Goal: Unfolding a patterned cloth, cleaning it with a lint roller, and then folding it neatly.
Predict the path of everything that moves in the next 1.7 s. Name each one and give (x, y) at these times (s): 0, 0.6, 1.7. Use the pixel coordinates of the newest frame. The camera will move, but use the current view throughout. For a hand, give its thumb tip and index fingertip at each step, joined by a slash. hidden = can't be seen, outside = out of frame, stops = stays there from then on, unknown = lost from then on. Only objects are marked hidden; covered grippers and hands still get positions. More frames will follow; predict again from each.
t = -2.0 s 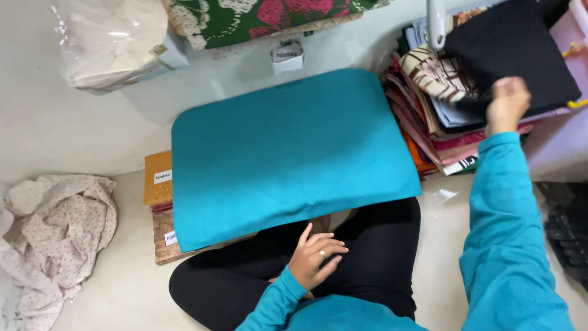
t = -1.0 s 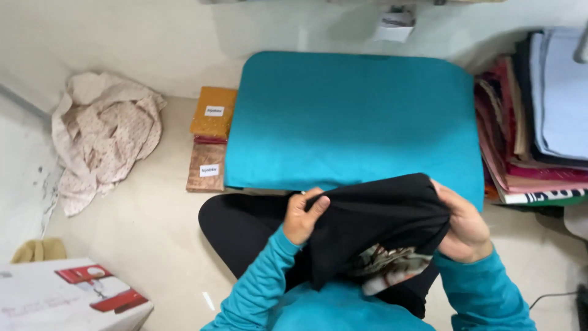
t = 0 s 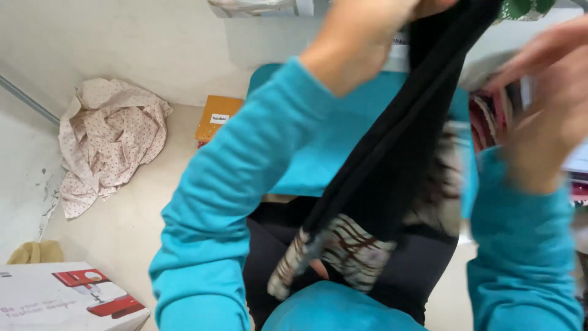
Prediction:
black cloth with floral patterned border: (380, 189) (354, 117) (308, 109)
right hand: (545, 66)/(533, 67) (389, 120)/(402, 83) (394, 180)/(389, 170)

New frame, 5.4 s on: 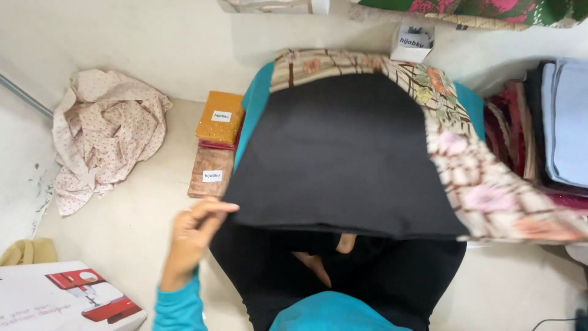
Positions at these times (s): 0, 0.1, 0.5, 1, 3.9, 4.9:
black cloth with floral patterned border: (372, 152) (368, 161) (373, 176) (372, 152) (367, 155) (367, 155)
white lint roller with gray handle: outside outside outside outside (292, 100) (316, 145)
left hand: (223, 219)/(234, 210) (240, 224)/(250, 218) (249, 255)/(262, 245) (331, 178)/(330, 157) (320, 182)/(320, 176) (298, 165)/(284, 145)

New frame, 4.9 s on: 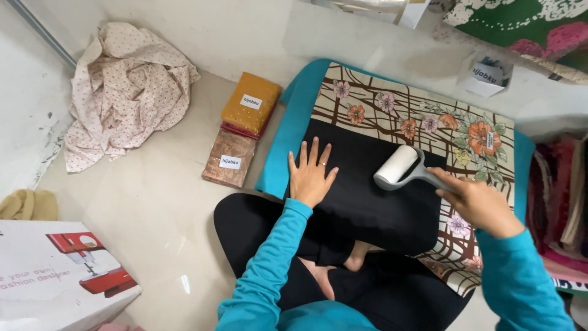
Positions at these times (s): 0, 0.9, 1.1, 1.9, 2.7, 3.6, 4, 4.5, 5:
white lint roller with gray handle: (405, 171) (406, 178) (413, 177) (396, 172) (415, 150) (442, 129) (461, 170) (476, 125) (496, 177)
right hand: (439, 193)/(432, 167) (433, 202)/(425, 176) (433, 205)/(431, 179) (397, 205)/(404, 180) (410, 177)/(419, 159) (436, 156)/(446, 141) (454, 200)/(466, 181) (467, 150)/(477, 141) (486, 208)/(500, 191)

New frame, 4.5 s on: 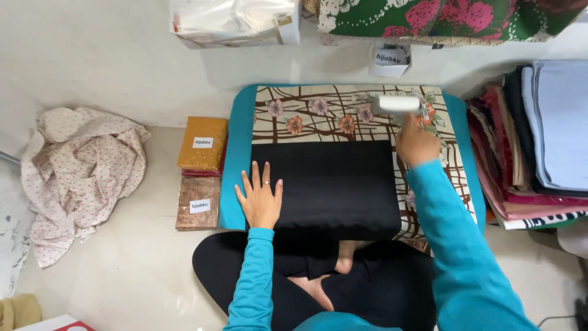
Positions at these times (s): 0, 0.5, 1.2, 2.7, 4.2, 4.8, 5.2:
white lint roller with gray handle: (399, 109) (431, 150) (449, 155) (332, 173) (280, 102) (301, 143) (328, 173)
left hand: (280, 182)/(267, 164) (281, 183)/(268, 166) (279, 185)/(264, 165) (247, 215)/(252, 206) (290, 184)/(274, 165) stops
right hand: (402, 132)/(408, 121) (434, 180)/(442, 161) (457, 187)/(466, 163) (371, 175)/(346, 167) (302, 122)/(293, 102) (313, 167)/(311, 148) (340, 198)/(339, 177)

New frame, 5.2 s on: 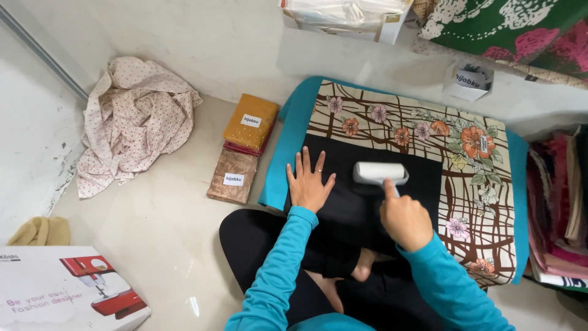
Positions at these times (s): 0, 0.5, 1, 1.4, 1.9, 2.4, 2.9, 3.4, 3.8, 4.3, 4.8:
white lint roller with gray handle: (381, 176) (388, 102) (428, 153) (456, 130) (463, 177) (486, 202) (498, 134) (502, 165) (429, 200) (308, 178) (454, 221)
left hand: (334, 174)/(322, 152) (333, 173)/(322, 151) (335, 173)/(322, 151) (333, 173)/(322, 151) (332, 174)/(320, 151) (332, 174)/(320, 151) (331, 173)/(320, 150) (331, 176)/(319, 152) (292, 206)/(284, 198) (281, 208)/(275, 204) (288, 206)/(280, 195)
right hand: (388, 203)/(391, 182) (389, 120)/(395, 104) (430, 173)/(436, 160) (456, 151)/(463, 136) (466, 202)/(473, 190) (484, 234)/(496, 212) (496, 157)/(504, 140) (513, 190)/(525, 171) (470, 218)/(458, 194) (342, 184)/(329, 170) (501, 238)/(481, 213)

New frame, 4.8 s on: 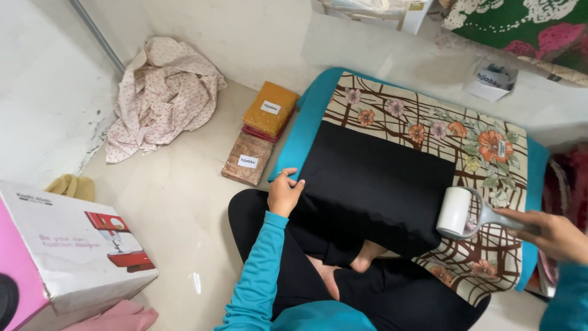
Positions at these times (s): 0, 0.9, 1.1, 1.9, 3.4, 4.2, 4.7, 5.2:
white lint roller with gray handle: (465, 214) (354, 177) (410, 208) (498, 175) (427, 155) (386, 144) (344, 81) (373, 168)
left hand: (301, 183)/(294, 171) (340, 157)/(338, 144) (358, 171)/(345, 148) (348, 168)/(339, 143) (347, 167)/(335, 144) (346, 166)/(334, 143) (346, 167)/(334, 143) (330, 157)/(322, 137)
right hand: (512, 233)/(494, 209) (381, 195)/(372, 175) (444, 232)/(435, 207) (503, 203)/(518, 187) (445, 179)/(444, 161) (406, 165)/(403, 147) (358, 101)/(358, 86) (405, 178)/(398, 162)

